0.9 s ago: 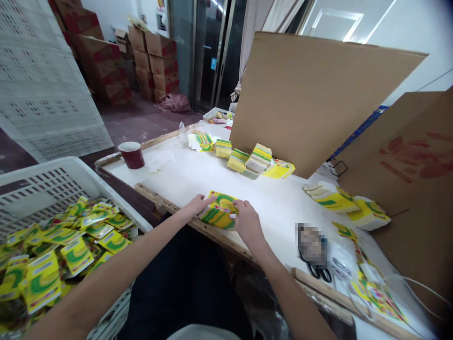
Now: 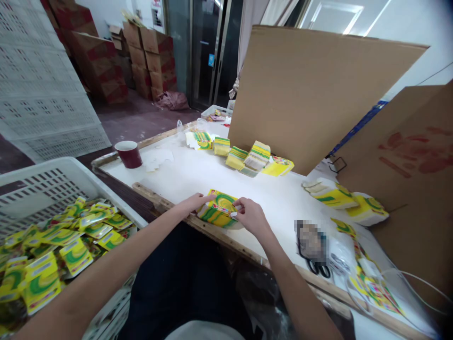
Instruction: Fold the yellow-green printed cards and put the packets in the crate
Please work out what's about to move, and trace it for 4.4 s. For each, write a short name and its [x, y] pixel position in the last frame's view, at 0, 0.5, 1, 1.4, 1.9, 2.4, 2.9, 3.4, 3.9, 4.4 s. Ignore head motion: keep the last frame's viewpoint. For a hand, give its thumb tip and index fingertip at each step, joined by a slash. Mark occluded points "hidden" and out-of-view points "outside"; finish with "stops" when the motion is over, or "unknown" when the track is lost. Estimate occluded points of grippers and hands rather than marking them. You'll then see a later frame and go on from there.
yellow-green folding card packet: [224, 202] [218, 203] [178, 236] [184, 239] [179, 238] [204, 235] [220, 236] [221, 239] [215, 233] [220, 248]
left hand: [216, 195]/[207, 199] [189, 210]/[183, 193] [169, 228]/[187, 222] [185, 237]/[193, 228] [184, 228]/[189, 224] [195, 228]/[195, 220] [217, 252]/[213, 226] [217, 252]/[217, 221] [212, 246]/[205, 215] [213, 261]/[219, 240]
right hand: [234, 215]/[233, 208] [230, 224]/[234, 215] [195, 265]/[203, 256] [198, 263]/[207, 252] [184, 287]/[193, 255] [221, 244]/[220, 245] [236, 241]/[246, 217] [236, 233]/[222, 236] [223, 257]/[220, 247] [221, 247]/[217, 237]

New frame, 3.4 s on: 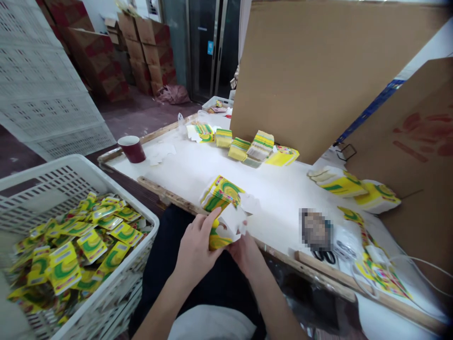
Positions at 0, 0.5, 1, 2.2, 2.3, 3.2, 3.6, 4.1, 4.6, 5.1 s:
yellow-green folding card packet: [224, 228] [218, 222] [224, 236] [215, 232] [216, 232] hidden hidden hidden hidden hidden
yellow-green folding card packet: hidden hidden hidden hidden hidden [203, 212] [196, 220] [208, 222] [214, 220] [214, 229]
left hand: [220, 240]/[219, 210] [216, 234]/[207, 205] [217, 249]/[223, 229] [221, 246]/[212, 222] [220, 246]/[212, 223] [204, 228]/[204, 207] [196, 219]/[198, 210] [201, 224]/[202, 207] [203, 223]/[209, 217] [217, 247]/[201, 202]
right hand: [238, 222]/[225, 225] [226, 244]/[224, 235] [224, 235]/[220, 225] [227, 243]/[222, 224] [224, 240]/[222, 215] [221, 230]/[225, 208] [205, 246]/[209, 227] [218, 242]/[222, 231] [217, 242]/[227, 239] [244, 234]/[229, 230]

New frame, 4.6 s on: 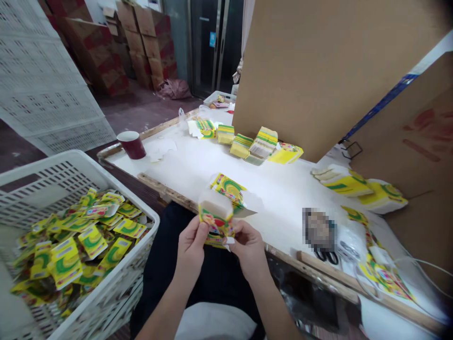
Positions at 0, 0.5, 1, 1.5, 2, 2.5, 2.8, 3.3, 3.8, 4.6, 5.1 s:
yellow-green folding card packet: [215, 219] [216, 229] [232, 239] [231, 237] [226, 231] [231, 235] [231, 240] [221, 239] [224, 236] [226, 239] [116, 210]
left hand: [204, 222]/[211, 216] [219, 248]/[202, 201] [233, 248]/[228, 221] [220, 240]/[225, 214] [220, 241]/[220, 211] [235, 246]/[228, 213] [230, 248]/[229, 224] [224, 242]/[226, 220] [222, 247]/[221, 225] [226, 253]/[225, 231] [153, 218]/[115, 200]
right hand: [219, 242]/[229, 239] [246, 234]/[231, 230] [236, 234]/[226, 222] [234, 237]/[231, 240] [235, 247]/[235, 232] [244, 233]/[227, 230] [230, 232]/[228, 221] [225, 248]/[223, 218] [235, 247]/[224, 234] [233, 249]/[229, 234] [247, 218]/[243, 206]

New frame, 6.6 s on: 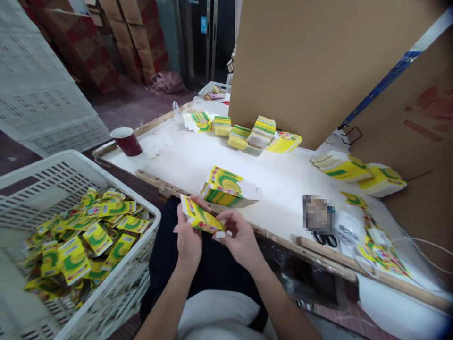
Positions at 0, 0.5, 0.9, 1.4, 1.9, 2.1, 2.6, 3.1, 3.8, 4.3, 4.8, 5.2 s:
yellow-green folding card packet: [201, 216] [213, 222] [227, 224] [225, 230] [229, 222] [228, 223] [225, 216] [229, 223] [219, 230] [227, 222] [225, 227] [213, 223]
left hand: [178, 215]/[197, 204] [215, 238]/[199, 198] [221, 240]/[220, 217] [234, 241]/[218, 208] [226, 232]/[222, 206] [224, 232]/[223, 208] [223, 229]/[216, 205] [225, 234]/[221, 212] [225, 236]/[227, 220] [226, 235]/[222, 213] [224, 241]/[225, 218] [211, 236]/[209, 214]
right hand: [211, 238]/[215, 223] [238, 223]/[227, 226] [242, 217]/[247, 202] [231, 227]/[229, 221] [240, 226]/[242, 225] [240, 222]/[241, 224] [235, 226]/[234, 221] [241, 224]/[237, 225] [226, 242]/[220, 214] [236, 229]/[227, 218] [234, 242]/[225, 227] [233, 233]/[235, 204]

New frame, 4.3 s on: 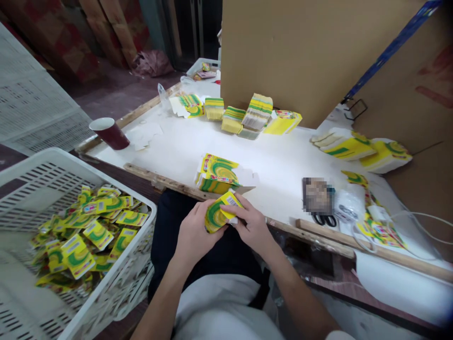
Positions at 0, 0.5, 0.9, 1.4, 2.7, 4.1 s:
yellow-green folding card packet: [222, 212] [220, 217] [207, 214] hidden hidden hidden
yellow-green folding card packet: hidden hidden hidden [220, 168] [188, 206] [187, 212]
left hand: [222, 225]/[217, 203] [220, 231]/[220, 208] [207, 227]/[203, 205] [155, 193]/[117, 180] [177, 198]/[199, 191] [164, 207]/[190, 200]
right hand: [233, 218]/[222, 208] [230, 231]/[221, 217] [229, 222]/[230, 193] [237, 208]/[232, 198] [211, 224]/[212, 212] [200, 239]/[203, 220]

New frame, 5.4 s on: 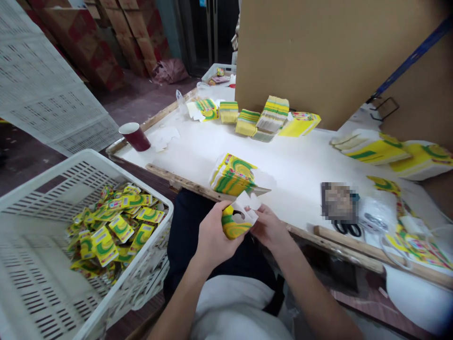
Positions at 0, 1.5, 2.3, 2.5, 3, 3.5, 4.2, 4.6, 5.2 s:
yellow-green folding card packet: [239, 216] [237, 213] [238, 214] [234, 212] [226, 214] [230, 212] stops
left hand: [243, 229]/[232, 204] [241, 228]/[231, 200] [240, 228]/[233, 207] [238, 226]/[228, 203] [233, 224]/[231, 204] [235, 220]/[230, 199] [235, 220]/[229, 200] [232, 220]/[230, 198] [231, 223]/[231, 200]
right hand: [247, 210]/[243, 208] [245, 207]/[241, 207] [237, 209]/[232, 206] [239, 211]/[229, 201] [232, 222]/[220, 207] [241, 217]/[228, 206] [239, 218]/[226, 213] [235, 220]/[224, 210] [235, 225]/[223, 216]

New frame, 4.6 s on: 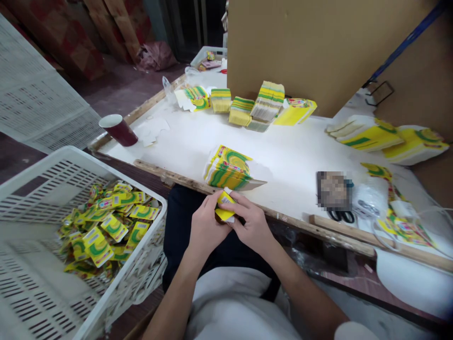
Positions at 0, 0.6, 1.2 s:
right hand: [230, 216]/[218, 206] [230, 221]/[218, 212] [233, 218]/[223, 218]

